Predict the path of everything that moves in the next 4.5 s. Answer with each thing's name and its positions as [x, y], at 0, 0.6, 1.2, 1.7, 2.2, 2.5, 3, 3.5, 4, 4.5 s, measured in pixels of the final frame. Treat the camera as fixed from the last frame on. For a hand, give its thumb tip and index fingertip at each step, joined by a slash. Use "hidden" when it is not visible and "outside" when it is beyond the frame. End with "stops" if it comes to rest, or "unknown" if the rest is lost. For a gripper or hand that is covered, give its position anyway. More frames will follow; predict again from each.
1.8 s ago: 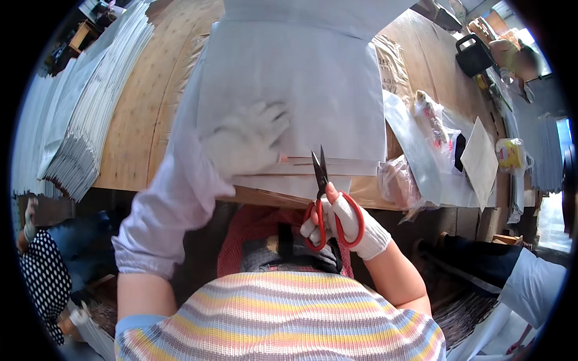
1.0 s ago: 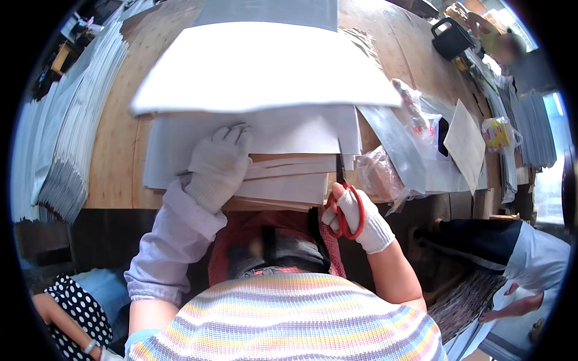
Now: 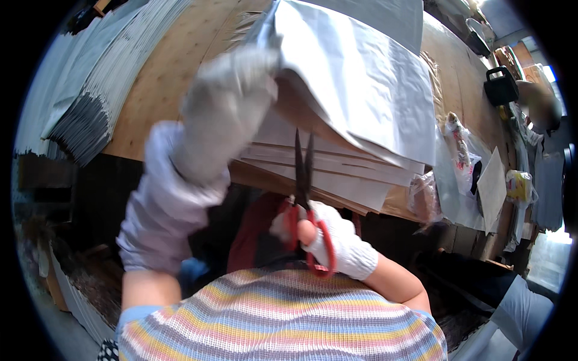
red-handled scissors: [303, 206] [360, 195] [401, 198] [324, 195] [275, 180] [269, 176] [279, 199] [366, 207] [360, 218] [395, 207]
white paper sack: [352, 81] [371, 19] hidden hidden hidden hidden hidden hidden hidden hidden
white paper sack: hidden [354, 87] [359, 86] [346, 84] [344, 83] [346, 84] [345, 83] [381, 21] [374, 18] hidden
left hand: [268, 91]/[275, 50] [328, 157]/[335, 121] [310, 143]/[325, 120] [247, 137]/[259, 100] [253, 137]/[261, 107] [245, 140]/[261, 111] [254, 113]/[259, 100] [310, 52]/[317, 37] [307, 146]/[320, 122] [273, 142]/[287, 108]
right hand: [279, 229]/[286, 225] [368, 181]/[344, 219] [395, 195]/[386, 213] [314, 188]/[309, 219] [256, 175]/[263, 203] [256, 166]/[256, 205] [259, 216]/[265, 229] [383, 202]/[344, 235] [352, 219]/[351, 230] [394, 202]/[372, 224]

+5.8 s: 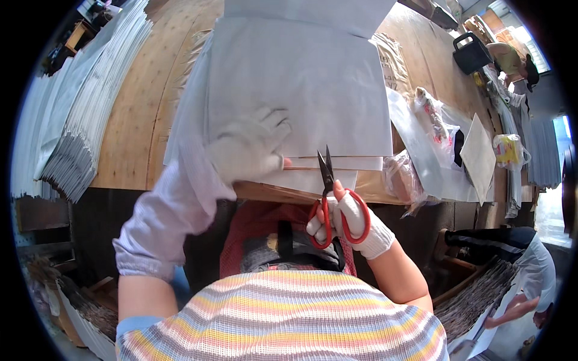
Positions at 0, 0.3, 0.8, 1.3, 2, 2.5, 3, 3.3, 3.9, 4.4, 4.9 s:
red-handled scissors: [331, 194] [332, 198] [377, 190] [255, 195] [238, 199] [329, 209] [322, 214] [371, 203] [259, 203] [275, 217] [421, 207]
white paper sack: [298, 88] [300, 84] [302, 85] [292, 87] [281, 88] [311, 14] [306, 13] hidden hidden hidden hidden
white paper sack: hidden hidden hidden hidden hidden [294, 96] [296, 93] [298, 93] [290, 94] [300, 88] [307, 35]
left hand: [283, 146]/[292, 118] [275, 150]/[281, 125] [261, 152]/[271, 122] [217, 162]/[215, 126] [211, 158]/[215, 129] [238, 60]/[244, 37] [269, 164]/[276, 138] [263, 165]/[274, 136] [209, 168]/[205, 131] [193, 100]/[197, 74] [195, 72]/[201, 44]
right hand: [338, 177]/[318, 221] [323, 201]/[324, 222] [373, 180]/[361, 208] [241, 195]/[255, 225] [226, 213]/[234, 236] [341, 201]/[310, 242] [313, 219]/[319, 236] [360, 201]/[353, 224] [247, 205]/[256, 234] [251, 237]/[255, 239] [419, 208]/[396, 215]

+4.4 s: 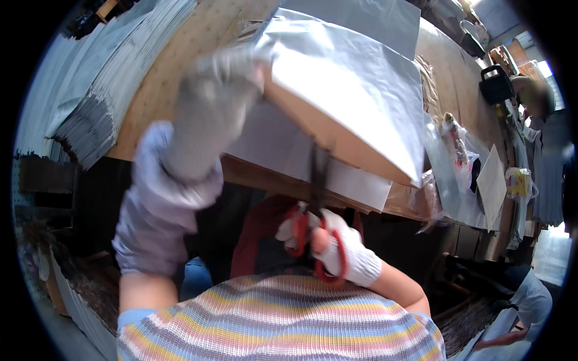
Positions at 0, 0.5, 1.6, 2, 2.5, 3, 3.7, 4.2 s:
red-handled scissors: [316, 213] [443, 222] [460, 200] stops
flat metal plate with tapered ends: [438, 171] [438, 171] [432, 165] [349, 93] [333, 109] stops
white paper sack: [348, 95] [359, 46] [359, 46] [359, 46] [347, 37] [351, 19] [340, 2] outside
stack of white paper sacks: [312, 144] [312, 144] [312, 144] [312, 144] [340, 58] [355, 38] [337, 13] [346, 2]
left hand: [251, 84]/[261, 60] [243, 60]/[252, 34] [213, 125]/[203, 100] [223, 124]/[212, 99] [219, 127]/[205, 107] [248, 89]/[220, 79] [242, 58]/[251, 55] [258, 25]/[264, 26]
right hand: [287, 230]/[286, 234] [439, 223]/[416, 227] [451, 208]/[451, 204] [404, 158]/[403, 149] [346, 200]/[359, 162] [375, 138]/[384, 110] [380, 106]/[382, 87] [375, 84]/[384, 54]

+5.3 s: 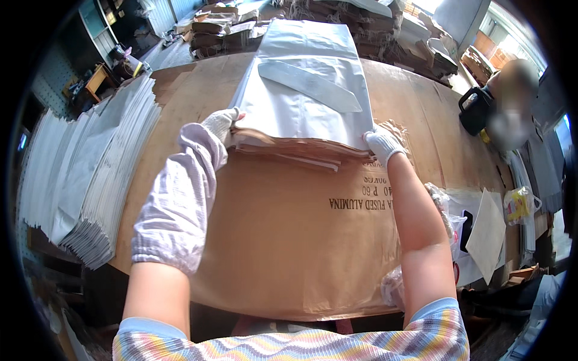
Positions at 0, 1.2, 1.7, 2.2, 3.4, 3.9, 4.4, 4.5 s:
white paper sack: [305, 72] [287, 200] [289, 225] stops
stack of white paper sacks: [303, 104] [293, 113] stops
left hand: [246, 106]/[253, 114] [191, 262]/[204, 253] [240, 266]/[231, 235] [254, 182]/[259, 164] [230, 338]/[226, 331] [227, 333]/[222, 329] [228, 311]/[224, 307] [227, 314]/[223, 312]
right hand: [370, 137]/[371, 135] [377, 294]/[372, 278] [342, 274]/[356, 247] [337, 204]/[348, 177] [364, 341]/[366, 343] [357, 343]/[358, 345] [347, 320]/[349, 323] [349, 326]/[350, 329]

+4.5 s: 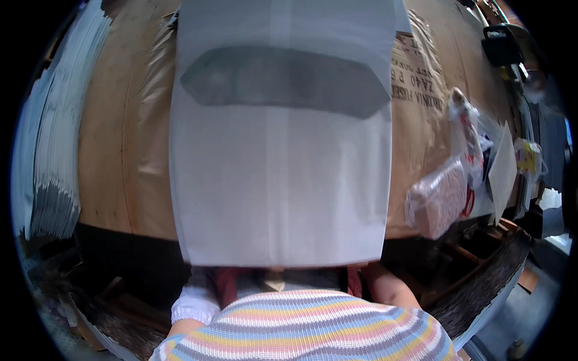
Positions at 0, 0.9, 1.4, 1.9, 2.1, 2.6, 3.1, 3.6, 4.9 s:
clear plastic bag with pink contents: [438, 199] [438, 199] [438, 199] [438, 199] [440, 190] [445, 183] [447, 201] stops
white paper sack: [282, 113] [282, 113] [297, 75] [309, 84] [310, 88] [310, 88] [310, 88] [297, 105] [292, 106]
left hand: [211, 241]/[207, 238] [184, 248]/[183, 249] [193, 153]/[179, 131] [191, 155]/[179, 130] [185, 165]/[174, 139] [186, 160]/[176, 136] [197, 194]/[205, 165] [181, 192]/[198, 167] [200, 163]/[195, 172]
right hand: [347, 242]/[348, 245] [371, 267]/[372, 271] [369, 158]/[389, 155] [384, 190]/[403, 176] [407, 202]/[438, 186] [426, 179]/[453, 176] [370, 199]/[392, 183] [383, 196]/[388, 198] [386, 168]/[393, 155]

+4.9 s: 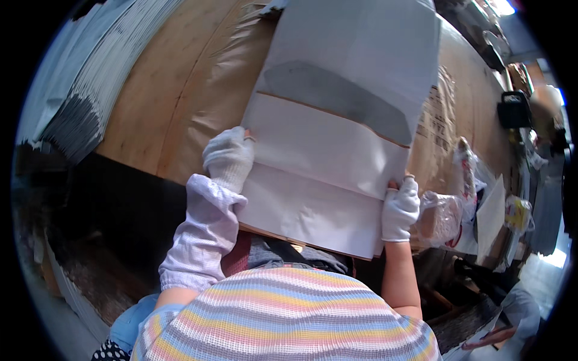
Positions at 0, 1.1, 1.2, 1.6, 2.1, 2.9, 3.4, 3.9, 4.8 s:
white paper sack: [336, 113] [340, 107] [344, 105] [349, 122] [349, 136] [336, 136] [338, 139] [329, 132] [329, 132]
left hand: [247, 133]/[239, 139] [296, 149]/[302, 98] [317, 136]/[324, 95] [297, 184]/[323, 141] [295, 193]/[299, 179] [323, 177]/[335, 146] [310, 172]/[313, 124] [218, 155]/[255, 138] [277, 181]/[278, 137]
right hand: [395, 182]/[403, 172] [374, 184]/[393, 157] [377, 193]/[392, 172] [342, 211]/[368, 174] [418, 233]/[394, 193] [357, 208]/[373, 171] [351, 208]/[368, 178] [281, 183]/[274, 169] [314, 134]/[319, 112]

